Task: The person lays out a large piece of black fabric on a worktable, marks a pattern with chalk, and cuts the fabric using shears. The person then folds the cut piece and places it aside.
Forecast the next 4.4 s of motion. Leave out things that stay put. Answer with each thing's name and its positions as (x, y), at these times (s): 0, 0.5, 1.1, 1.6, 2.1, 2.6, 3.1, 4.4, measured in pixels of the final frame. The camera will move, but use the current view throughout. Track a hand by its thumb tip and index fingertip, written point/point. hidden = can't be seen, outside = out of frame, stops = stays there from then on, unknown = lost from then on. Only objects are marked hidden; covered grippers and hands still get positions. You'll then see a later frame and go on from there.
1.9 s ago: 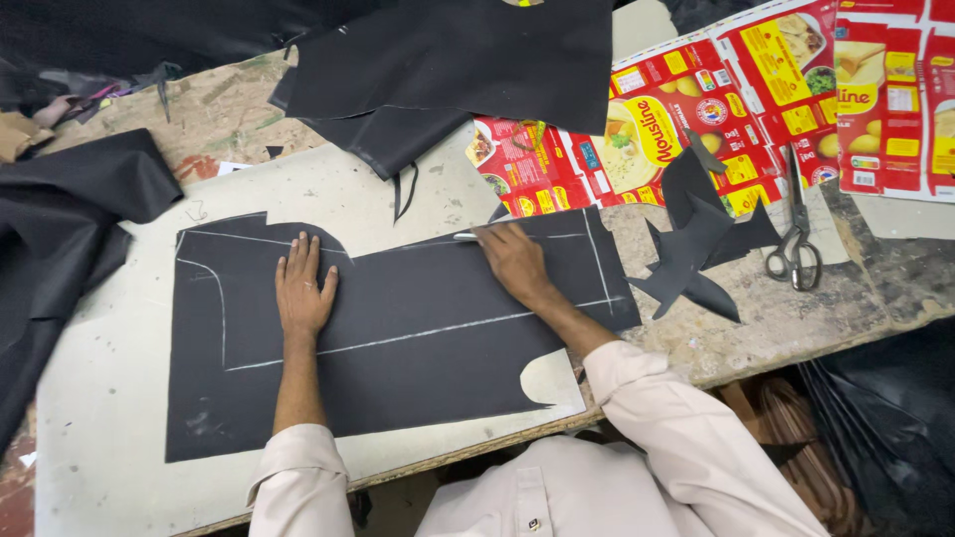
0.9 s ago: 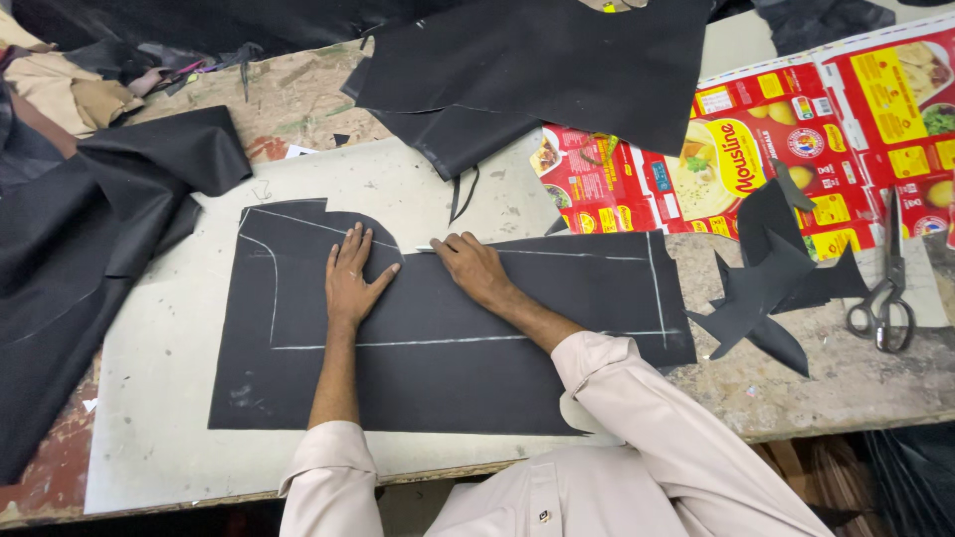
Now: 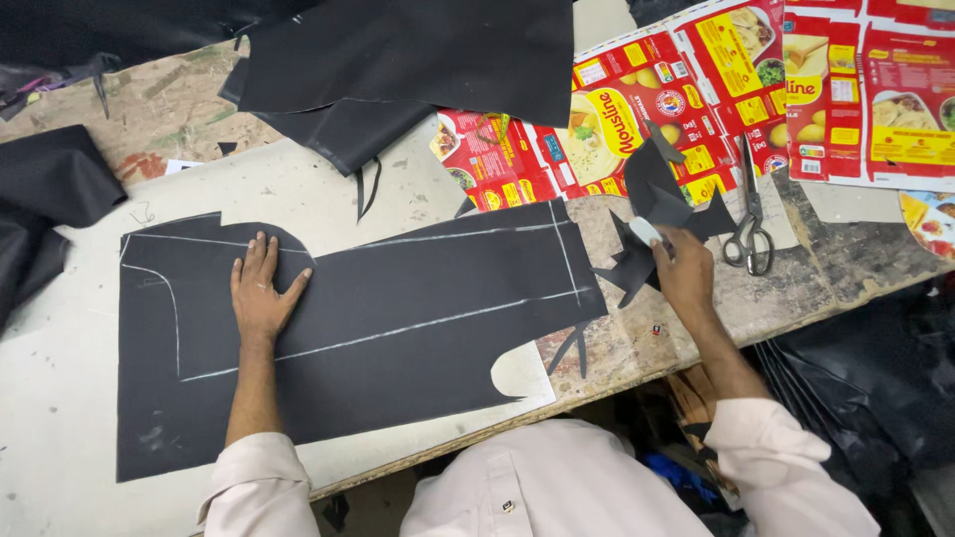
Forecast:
chalk-marked black fabric piece: (351, 301) (351, 301) (337, 310) (343, 308) (343, 295) (344, 283) (331, 281) (326, 285)
large metal shears: (751, 213) (753, 213) (756, 238) (654, 415) (603, 357) (604, 357) (588, 306) (576, 270)
white tailor's chalk: (645, 231) (675, 272) stops
left hand: (316, 265)/(274, 228) (485, 329)/(493, 305) (559, 321)/(562, 317) stops
right hand: (656, 242)/(656, 227) (740, 247)/(762, 228) (758, 243)/(748, 249) (674, 456)/(673, 486) (608, 393)/(614, 410) (608, 407)/(609, 420) (598, 340)/(597, 362) (580, 291)/(580, 319)

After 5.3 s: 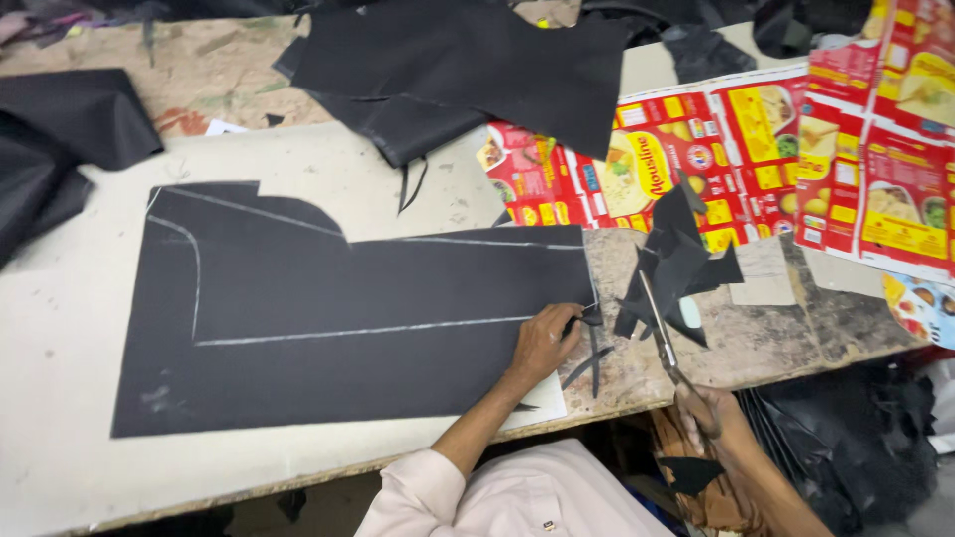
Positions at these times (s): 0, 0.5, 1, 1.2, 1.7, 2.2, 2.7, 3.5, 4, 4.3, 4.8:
chalk-marked black fabric piece: (355, 295) (350, 291) (360, 290) (363, 287) (368, 288) (370, 286) (366, 285) (371, 282) (367, 284) (368, 285) (358, 287)
large metal shears: (667, 355) (647, 334) (652, 263) (622, 248) (585, 248) (595, 248) (590, 253) (577, 246) (557, 248) (546, 245) (512, 243)
left hand: (578, 323)/(578, 312) (570, 325)/(573, 298) (567, 319)/(562, 302) (564, 320)/(563, 307) (563, 319)/(561, 311) (567, 319)/(565, 310) (564, 322)/(564, 314) (574, 316)/(570, 305) (573, 313)/(572, 306) stops
right hand: (680, 389)/(682, 414) (664, 353)/(672, 370) (694, 278)/(702, 280) (665, 255)/(667, 258) (620, 255)/(628, 257) (624, 254)/(633, 257) (628, 268)/(638, 262) (613, 252)/(625, 253) (583, 260)/(594, 261) (570, 251)/(588, 255) (544, 255)/(559, 254)

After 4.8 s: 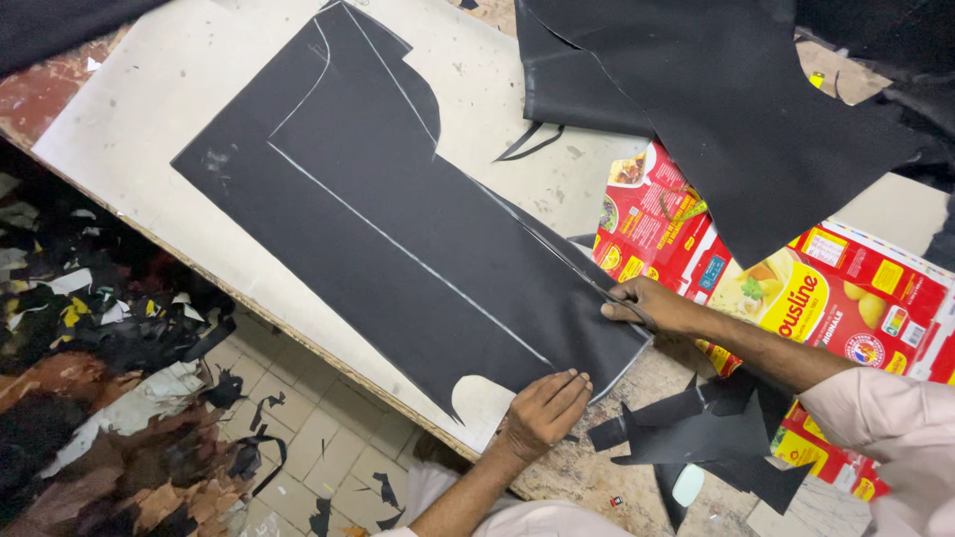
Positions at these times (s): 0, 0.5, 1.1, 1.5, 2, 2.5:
chalk-marked black fabric piece: (410, 201) (408, 201) (409, 205) (402, 201) (388, 193) (381, 176)
large metal shears: (585, 276) (552, 253) (527, 226) (526, 216) (474, 183) (478, 194)
left hand: (582, 394)/(584, 385) (580, 397)/(583, 389) (583, 395)/(584, 393) (562, 403)/(569, 392) (499, 412)/(516, 405) (452, 377)/(471, 398)
right hand: (603, 311)/(622, 323) (563, 285)/(592, 295) (530, 258)/(564, 267) (537, 231)/(575, 256) (475, 198)/(509, 224) (473, 216)/(508, 237)

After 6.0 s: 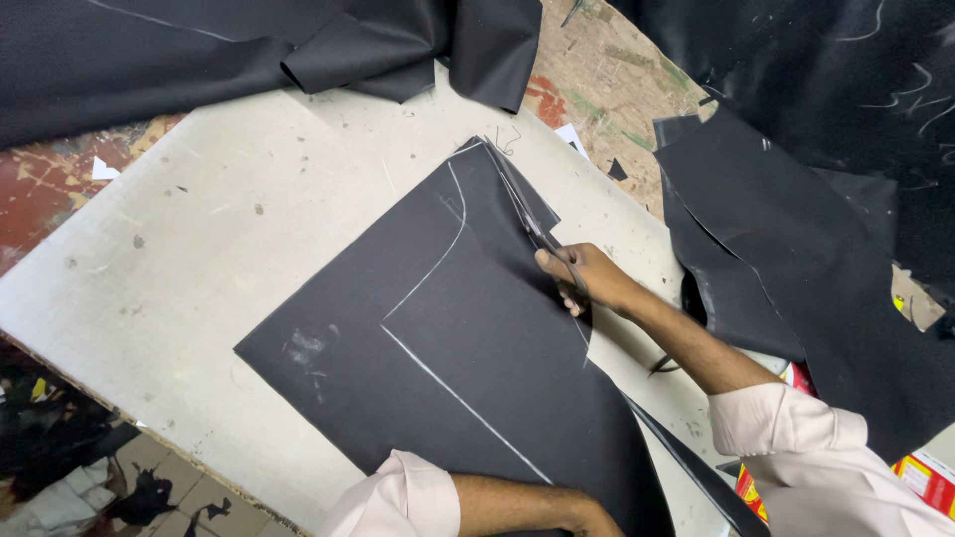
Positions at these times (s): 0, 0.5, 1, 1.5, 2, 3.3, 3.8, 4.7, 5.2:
chalk-marked black fabric piece: hidden hidden (508, 358) (523, 382) (554, 426) (552, 425) (562, 438) (568, 444) (545, 423)
large metal shears: (533, 231) (530, 230) (743, 358) outside outside outside outside outside (621, 531)
right hand: (539, 258)/(563, 283) (532, 269)/(559, 290) (739, 405)/(759, 443) outside outside outside outside outside outside

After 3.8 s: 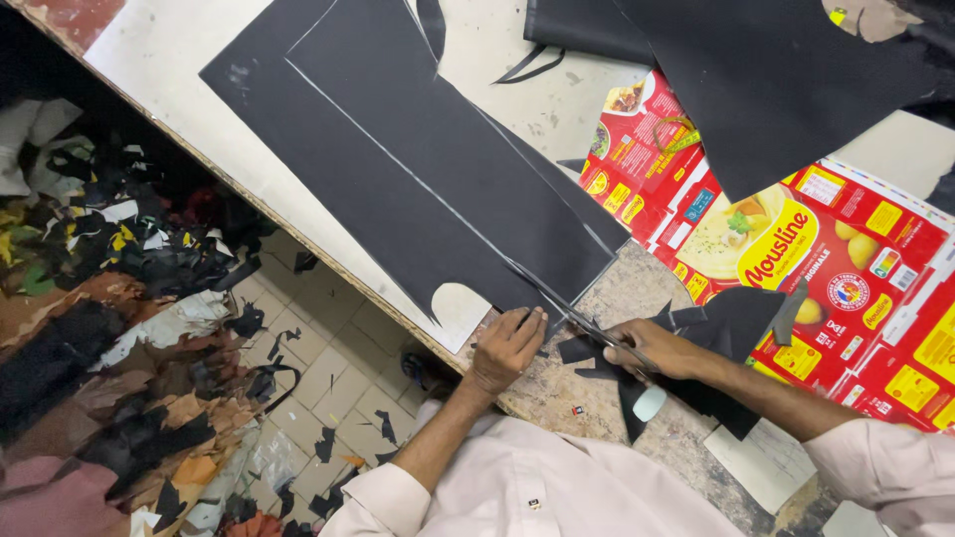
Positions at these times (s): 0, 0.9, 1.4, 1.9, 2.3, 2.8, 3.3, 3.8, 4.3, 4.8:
chalk-marked black fabric piece: (410, 127) (408, 123) (403, 123) (410, 124) (417, 126) (430, 134) (442, 141) (456, 149) (456, 145) (459, 129)
large metal shears: (579, 321) (548, 291) (512, 258) (487, 236) (473, 220) (449, 204) (432, 186) (416, 168) (398, 150) (373, 128)
left hand: (538, 329)/(540, 317) (541, 332)/(544, 320) (542, 334)/(546, 322) (540, 339)/(550, 326) (553, 332)/(567, 317) (567, 342)/(576, 333) (581, 340)/(589, 333) (587, 341)/(596, 333) (581, 332)/(593, 326) (582, 318)/(594, 314)
right hand: (604, 355)/(627, 364) (558, 318)/(573, 331) (530, 287)/(552, 300) (507, 264)/(535, 278) (492, 245)/(523, 263) (468, 230)/(498, 247) (445, 212)/(478, 225) (424, 194)/(458, 204) (405, 174)/(438, 187) (382, 153)/(418, 161)

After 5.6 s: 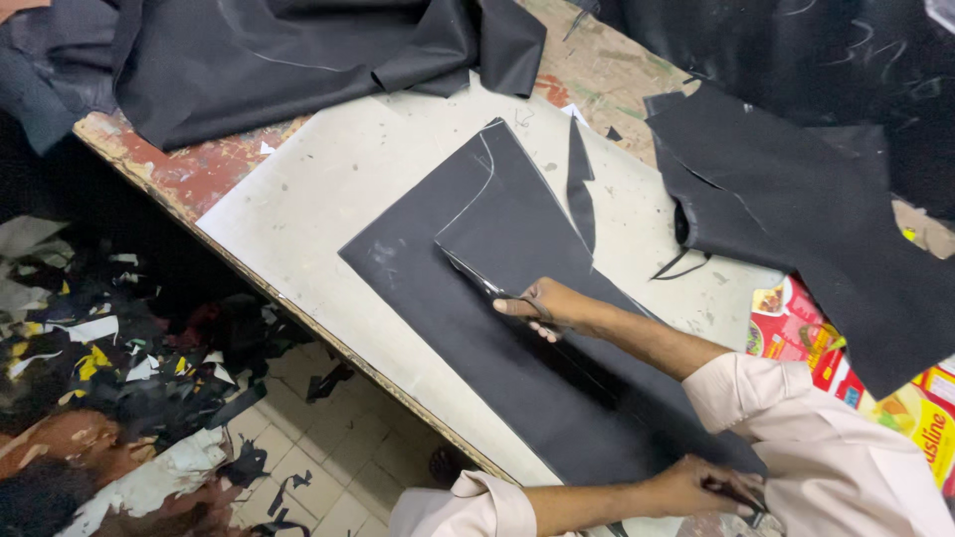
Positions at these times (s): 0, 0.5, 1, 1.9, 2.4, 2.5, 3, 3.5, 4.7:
chalk-marked black fabric piece: (555, 268) (574, 305) (564, 296) (548, 281) (545, 280) (544, 281) (549, 283) (555, 293) (559, 293)
large metal shears: (489, 286) (672, 534) (549, 511) (409, 311) (416, 293) (417, 293) (423, 289) (448, 259) (475, 269)
left hand: (759, 515)/(768, 500) (422, 275)/(416, 267) unknown
right hand: (495, 308)/(531, 323) outside outside (394, 335)/(372, 350) (405, 304)/(383, 321) (408, 306)/(384, 322) (397, 308)/(385, 329) (442, 272)/(412, 300) (476, 283)/(455, 312)

